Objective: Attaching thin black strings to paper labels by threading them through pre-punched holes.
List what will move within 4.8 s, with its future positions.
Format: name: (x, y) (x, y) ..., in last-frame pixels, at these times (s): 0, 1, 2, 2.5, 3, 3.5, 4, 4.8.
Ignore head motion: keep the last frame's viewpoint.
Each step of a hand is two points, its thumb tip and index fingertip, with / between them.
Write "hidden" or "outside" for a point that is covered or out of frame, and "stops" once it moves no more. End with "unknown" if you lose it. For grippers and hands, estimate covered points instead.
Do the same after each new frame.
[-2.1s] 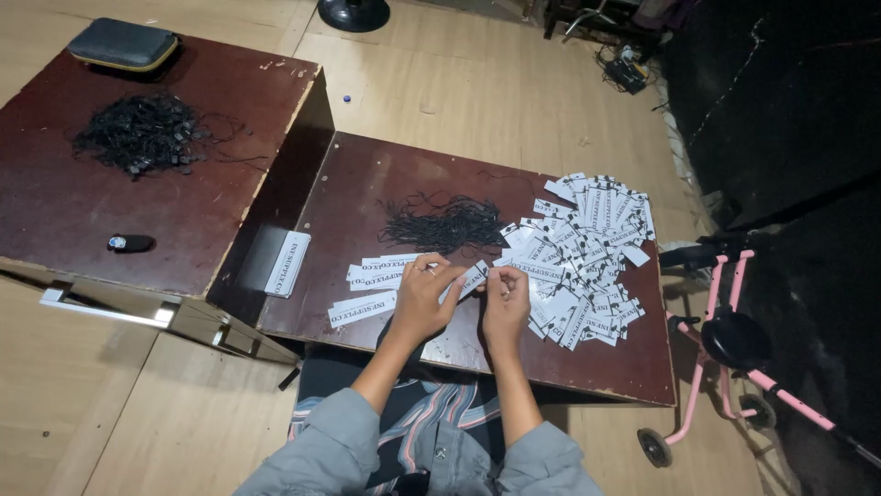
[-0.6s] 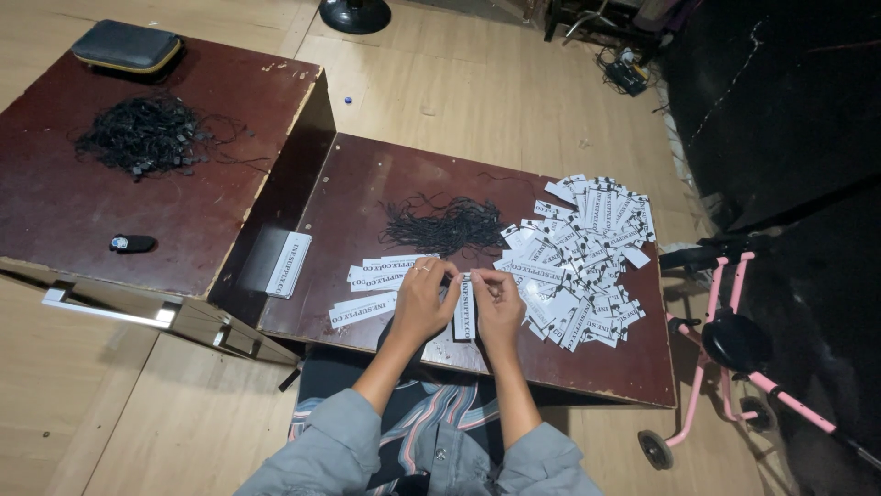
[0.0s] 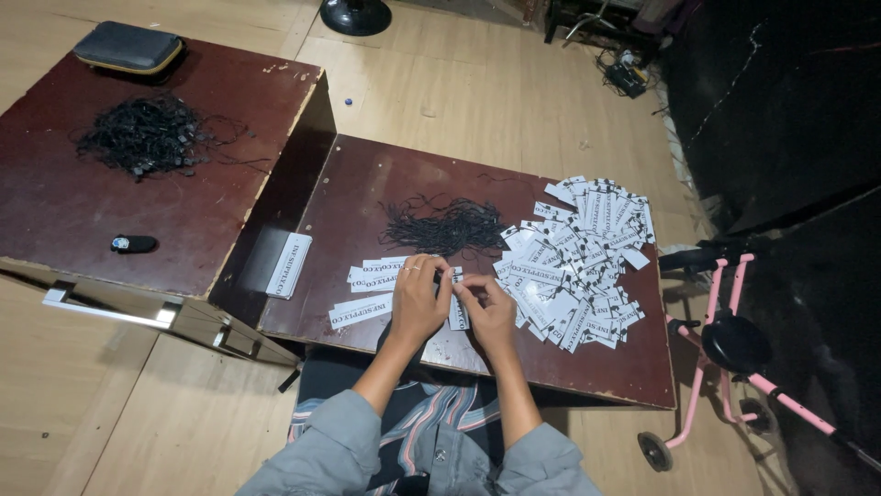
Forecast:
white printed paper label: (458, 299) (461, 290) (461, 277) (459, 279) (452, 283) stops
thin black string: (457, 276) (463, 271) (461, 254) (462, 257) (454, 261) (452, 261) stops
right hand: (456, 286)/(459, 284) (462, 286)/(469, 281) (467, 282)/(479, 276) (465, 285)/(478, 259) (458, 290)/(465, 262) (457, 289)/(464, 262) (457, 288)/(462, 262) (454, 288)/(459, 268)

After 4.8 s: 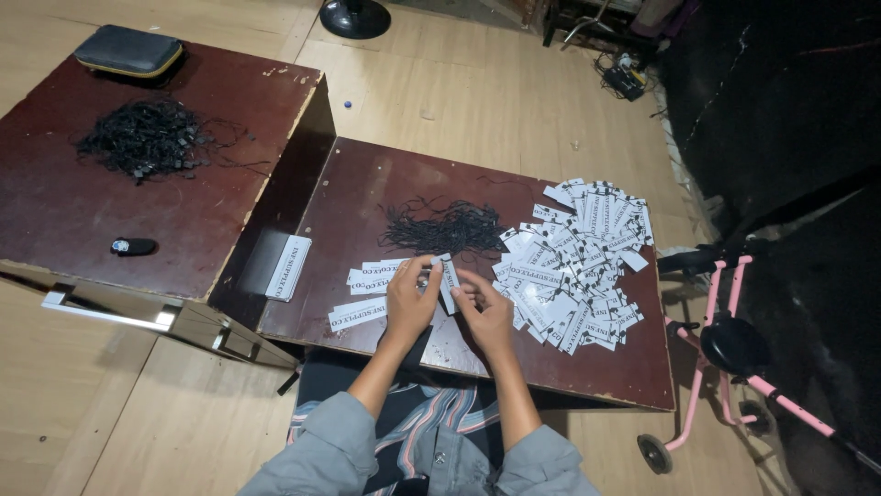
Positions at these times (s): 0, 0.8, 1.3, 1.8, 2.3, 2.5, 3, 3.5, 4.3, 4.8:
white printed paper label: (449, 284) (485, 256) (522, 256) (574, 260) hidden hidden hidden hidden hidden hidden
thin black string: (445, 260) (496, 232) (535, 234) hidden hidden hidden hidden hidden hidden hidden
left hand: (439, 265)/(438, 264) (444, 267)/(445, 259) (443, 267)/(447, 261) (445, 269)/(448, 263) (443, 267)/(447, 262) (442, 265)/(447, 261) (443, 266)/(447, 261) (459, 281)/(461, 281) stops
right hand: (454, 290)/(458, 270) (485, 279)/(493, 266) (521, 278)/(529, 276) (530, 279)/(559, 264) (483, 274)/(486, 268) (467, 297)/(457, 277) (467, 289)/(470, 263) (470, 288)/(489, 262) (459, 288)/(468, 274) (458, 292)/(470, 270)

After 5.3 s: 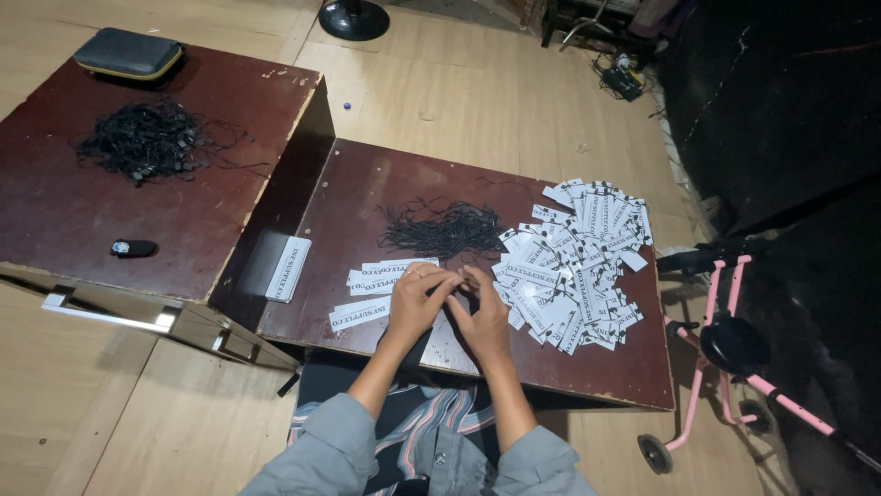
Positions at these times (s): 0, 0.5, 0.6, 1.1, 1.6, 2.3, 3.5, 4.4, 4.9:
white printed paper label: (401, 266) (401, 266) (401, 266) (401, 266) (401, 266) (405, 268) (418, 271) (440, 282) (444, 283)
left hand: (455, 279)/(458, 277) (407, 259)/(420, 261) (396, 261)/(412, 262) (378, 264)/(394, 264) (428, 263)/(423, 257) (435, 266)/(430, 255) (433, 267)/(429, 271) (454, 275)/(452, 274) (457, 278)/(456, 277)
right hand: (449, 296)/(466, 267) (451, 290)/(467, 268) (451, 288)/(467, 267) (471, 279)/(479, 264) (469, 280)/(469, 271) (466, 283)/(464, 282) (471, 283)/(470, 283) stops

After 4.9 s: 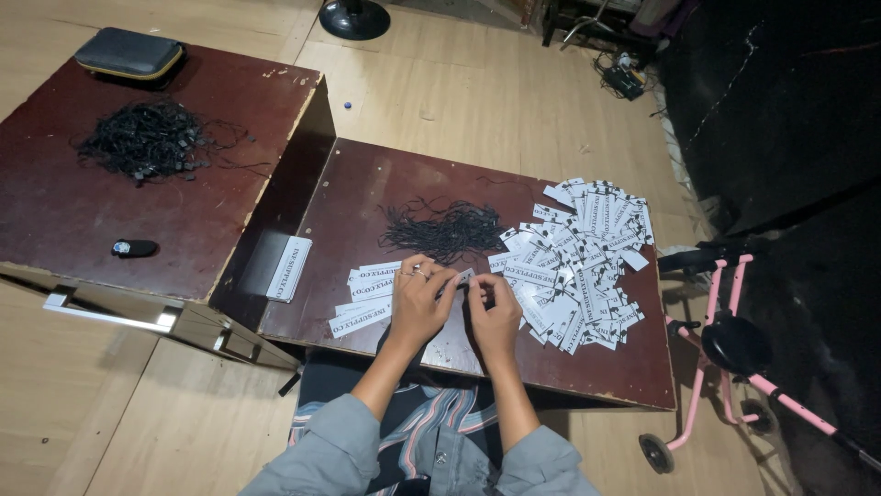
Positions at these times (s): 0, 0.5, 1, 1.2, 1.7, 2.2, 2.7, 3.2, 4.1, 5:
left hand: (458, 278)/(457, 276) (458, 277)/(458, 277) (460, 280)/(460, 278) (459, 279)/(459, 278) (453, 274)/(449, 274) (441, 269)/(441, 271) (438, 267)/(438, 271) (449, 270)/(446, 270) (458, 283)/(466, 282) (450, 270)/(450, 268)
right hand: (475, 283)/(476, 283) (474, 281)/(484, 278) (470, 280)/(468, 276) (470, 280)/(473, 278) (497, 283)/(497, 281) (469, 282)/(473, 271) (460, 285)/(469, 286) (454, 286)/(458, 287) (484, 278)/(481, 280) (465, 284)/(464, 286)

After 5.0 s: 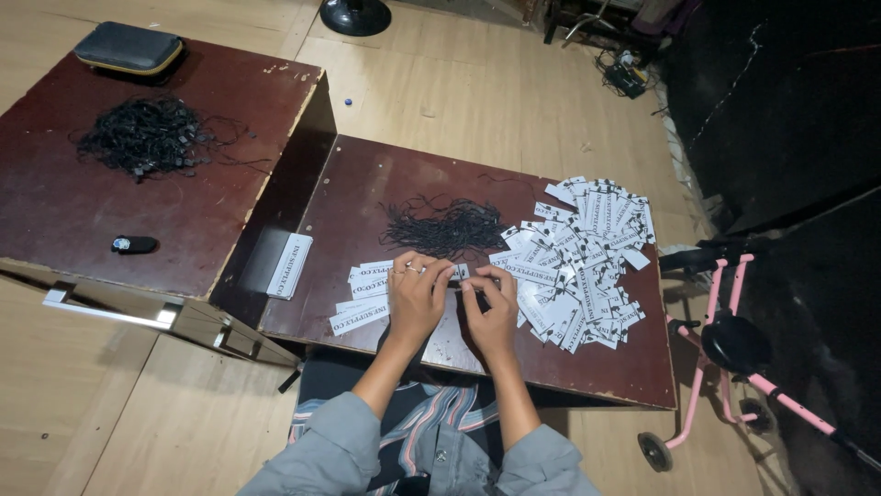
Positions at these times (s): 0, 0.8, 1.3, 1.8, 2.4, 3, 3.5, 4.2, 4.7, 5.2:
left hand: (451, 268)/(451, 266) (457, 283)/(469, 282) (455, 282)/(467, 280) (457, 286)/(472, 285) (456, 273)/(462, 276) (449, 269)/(448, 265) (455, 274)/(454, 273) (464, 283)/(465, 279) stops
right hand: (467, 282)/(466, 285) (485, 277)/(478, 282) (487, 278)/(481, 284) (491, 278)/(484, 283) (478, 276)/(474, 273) (459, 282)/(456, 280) (462, 283)/(458, 283) (474, 282)/(470, 285) (473, 283)/(469, 286) (479, 279)/(475, 283)

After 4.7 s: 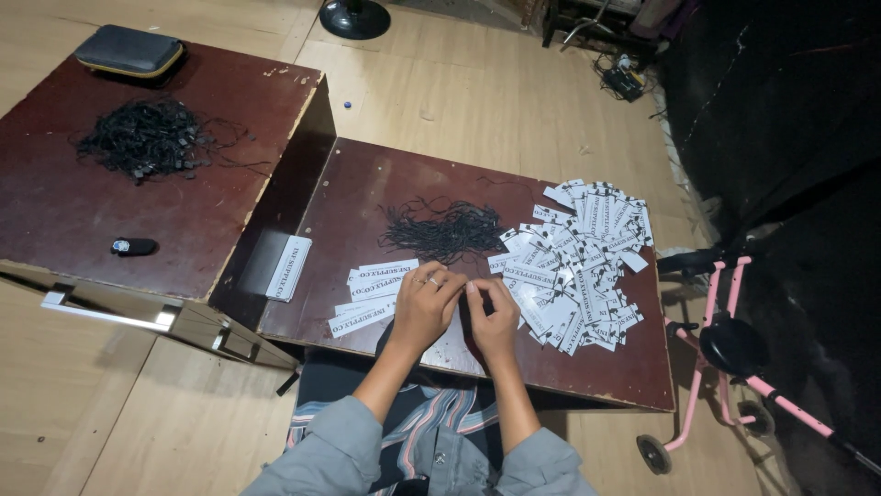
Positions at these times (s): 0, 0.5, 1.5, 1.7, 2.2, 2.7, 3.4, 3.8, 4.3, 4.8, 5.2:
white printed paper label: (445, 291) (444, 289) (444, 285) (451, 286) (470, 299) (464, 299) (455, 297) (457, 290) (459, 290) (453, 289) (445, 295)
thin black string: (467, 285) (467, 285) (459, 277) (462, 275) (469, 281) (463, 281) (454, 279) (451, 276) (456, 277) stops
left hand: (461, 287)/(466, 280) (461, 284)/(465, 281) (451, 277)/(456, 268) (451, 276)/(455, 270) (461, 286)/(455, 278) (457, 280)/(459, 276) (450, 275)/(452, 273) (447, 273)/(451, 266) (451, 276)/(451, 270) (450, 285)/(459, 272) (457, 294)/(466, 272)
right hand: (472, 284)/(468, 287) (478, 281)/(474, 285) (465, 286)/(466, 284) (469, 285)/(470, 283) (481, 286)/(479, 282) (471, 282)/(473, 280) (458, 286)/(456, 288) (454, 289)/(456, 288) (455, 288)/(457, 287) (458, 287)/(459, 286) (468, 282)/(469, 283)

